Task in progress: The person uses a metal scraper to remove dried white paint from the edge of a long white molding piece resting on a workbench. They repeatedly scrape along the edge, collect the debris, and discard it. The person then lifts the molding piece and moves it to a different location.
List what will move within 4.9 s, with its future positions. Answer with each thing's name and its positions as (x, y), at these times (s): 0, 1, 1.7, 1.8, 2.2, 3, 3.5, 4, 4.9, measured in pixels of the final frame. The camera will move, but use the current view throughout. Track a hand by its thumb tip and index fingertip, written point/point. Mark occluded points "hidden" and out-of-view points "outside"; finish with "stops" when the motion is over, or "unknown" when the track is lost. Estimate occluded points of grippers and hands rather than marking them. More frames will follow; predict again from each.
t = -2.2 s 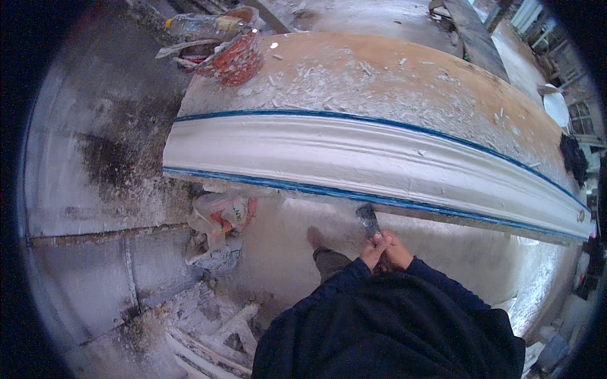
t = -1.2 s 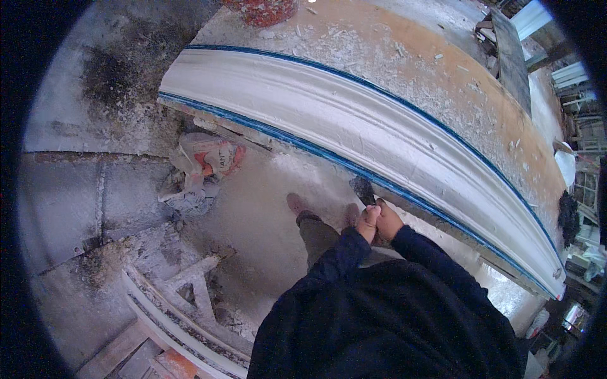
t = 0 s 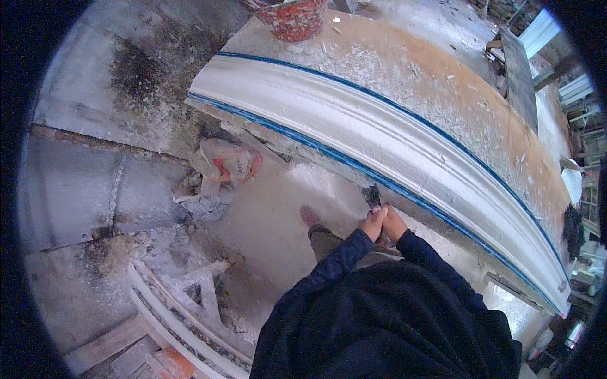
metal scraper: (374, 199) (373, 197) (371, 202) (375, 207) (376, 203) (351, 191) (365, 195) (361, 191) (325, 196)
white dried plaster chunk: hidden hidden (359, 185) (352, 190) (280, 206) hidden hidden hidden hidden
left hand: (381, 210)/(381, 215) (352, 175)/(353, 182) (350, 176)/(348, 178) (341, 182)/(341, 183) (272, 207)/(274, 207) (293, 187)/(304, 185) (362, 201)/(365, 208) (353, 192)/(356, 196) (313, 179)/(312, 179)
right hand: (375, 211)/(376, 211) (379, 205)/(383, 208) (381, 216)/(385, 217) (386, 219)/(389, 219) (386, 216)/(389, 217) (361, 208)/(365, 210) (372, 213)/(376, 215) (363, 202)/(369, 203) (333, 208)/(342, 200)

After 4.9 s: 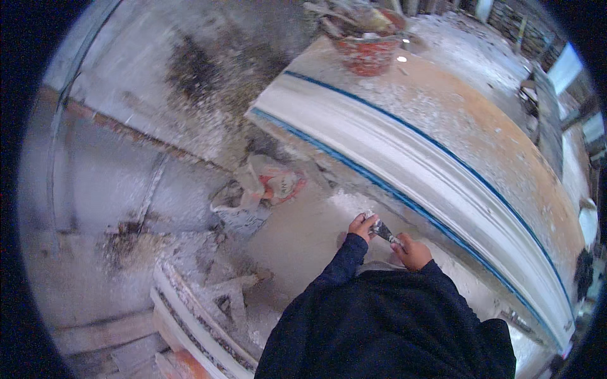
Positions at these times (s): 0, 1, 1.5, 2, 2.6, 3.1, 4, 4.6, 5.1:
metal scraper: (385, 233) (411, 233) (415, 237) (409, 228) (403, 219) (397, 222) (390, 231) (399, 214) (395, 212)
left hand: (372, 215)/(370, 214) (340, 208)/(351, 211) (403, 234)/(403, 239) (396, 226)/(400, 229) (381, 208)/(388, 213) (381, 204)/(381, 208) (242, 214)/(251, 206) (359, 203)/(370, 204) (360, 204)/(373, 205)
right hand: (392, 246)/(399, 239) (414, 247)/(419, 248) (419, 246)/(422, 250) (415, 240)/(420, 240) (405, 225)/(409, 225) (400, 234)/(405, 231) (397, 244)/(404, 244) (405, 224)/(411, 229) (400, 222)/(405, 222)

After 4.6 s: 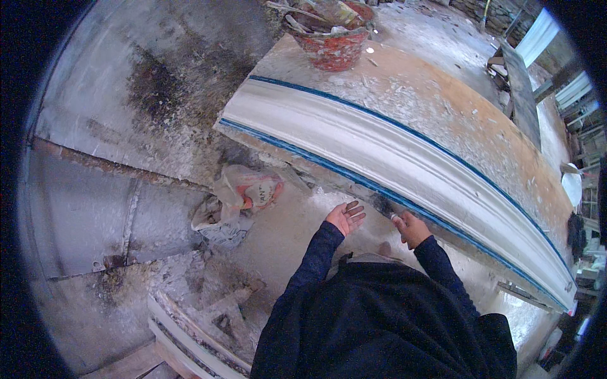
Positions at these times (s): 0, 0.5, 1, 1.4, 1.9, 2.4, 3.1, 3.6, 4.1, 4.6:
metal scraper: (387, 209) (383, 208) (366, 202) (357, 212) (379, 210) (365, 198) (352, 200) (353, 206) (345, 213) (422, 157)
handful of plaster scrapings: hidden hidden hidden (342, 200) (340, 199) (333, 192) (336, 189) (320, 203) (196, 223) hidden
left hand: (345, 204)/(356, 203) (345, 203)/(358, 203) (335, 188)/(348, 191) (331, 191)/(347, 190) (330, 191)/(341, 188) (324, 183)/(333, 185) (325, 183)/(333, 182) (311, 196)/(315, 194) (188, 222)/(192, 214) (276, 180)/(291, 175)
right hand: (395, 219)/(401, 223) (389, 217)/(394, 216) (372, 210)/(377, 209) (367, 225)/(374, 215) (387, 220)/(389, 222) (370, 205)/(371, 211) (360, 210)/(364, 206) (361, 220)/(362, 205) (362, 231)/(362, 217) (425, 185)/(432, 175)

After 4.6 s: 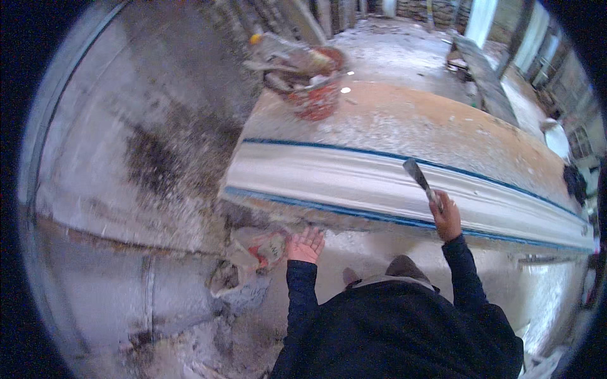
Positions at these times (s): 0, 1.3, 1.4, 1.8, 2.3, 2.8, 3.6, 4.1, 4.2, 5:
metal scraper: (421, 180) (450, 157) stops
long white molding with blue edges: (417, 193) (417, 193) (417, 193) (417, 193) (493, 209) (487, 212) (545, 235) stops
left hand: (292, 234)/(304, 227) (308, 198)/(313, 208) (309, 200)/(314, 210) (311, 207)/(315, 219) (313, 206)/(317, 217) (302, 213)/(306, 219) (304, 207)/(303, 205) (481, 229)/(470, 215) (513, 236)/(510, 218) (565, 256)/(572, 234)
right hand: (430, 203)/(434, 193) (462, 175)/(468, 180) (463, 176)/(469, 180) (465, 179)/(470, 184) (491, 182)/(492, 187) (489, 187)/(490, 191) (498, 281)/(505, 277) (512, 309)/(517, 305) (516, 313)/(520, 308) (573, 258)/(573, 252)

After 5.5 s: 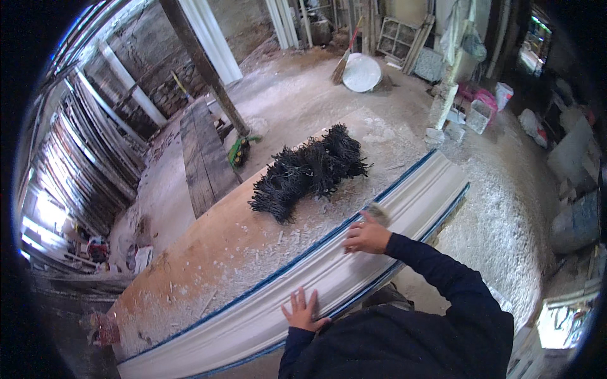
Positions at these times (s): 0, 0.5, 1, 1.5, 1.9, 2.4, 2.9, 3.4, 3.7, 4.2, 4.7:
long white molding with blue edges: (299, 287) (299, 287) (321, 281) (318, 294) (312, 307) (301, 308) (239, 314) (239, 314) (239, 314) (239, 314) (223, 328)
paintbrush with red handle: (374, 217) (292, 233) (288, 244) stops
left hand: (331, 323)/(315, 292) (346, 289)/(321, 275) (357, 226)/(344, 217) (359, 227)/(350, 231) (362, 225)/(356, 229) (367, 220)/(357, 229) (339, 252)/(317, 247) outside outside (213, 375)/(215, 375) (197, 368)/(203, 369)
right hand: (352, 253)/(344, 246) (299, 264)/(280, 257) (449, 171)/(454, 176) (457, 176)/(462, 182) (457, 177)/(463, 180) (438, 168)/(439, 159) (375, 204)/(370, 198) (284, 284)/(274, 280) (250, 318)/(235, 312) (220, 309)/(225, 299) (223, 307)/(231, 298)

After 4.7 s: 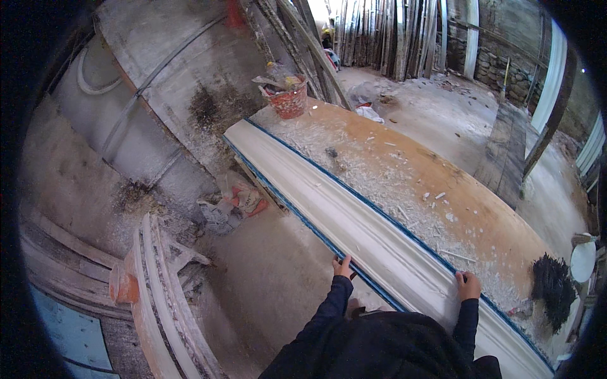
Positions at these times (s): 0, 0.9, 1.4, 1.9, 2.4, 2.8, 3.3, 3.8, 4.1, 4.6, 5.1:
long white molding with blue edges: (398, 261) (376, 264) (374, 263) (379, 257) (376, 256) (376, 257) (362, 260) (360, 271) (358, 276) stops
left hand: (347, 254)/(338, 254) (321, 246)/(315, 247) (321, 248)/(314, 247) (323, 236)/(313, 238) (316, 233)/(317, 239) (321, 233)/(323, 237) (309, 236)/(317, 235) (303, 237)/(313, 235) stops
right hand: (457, 273)/(463, 276) (450, 280)/(461, 288) (452, 278)/(461, 288) (452, 276)/(461, 280) (453, 277)/(461, 284) (452, 282)/(459, 288) (451, 290)/(458, 294) (446, 298)/(453, 301) stops

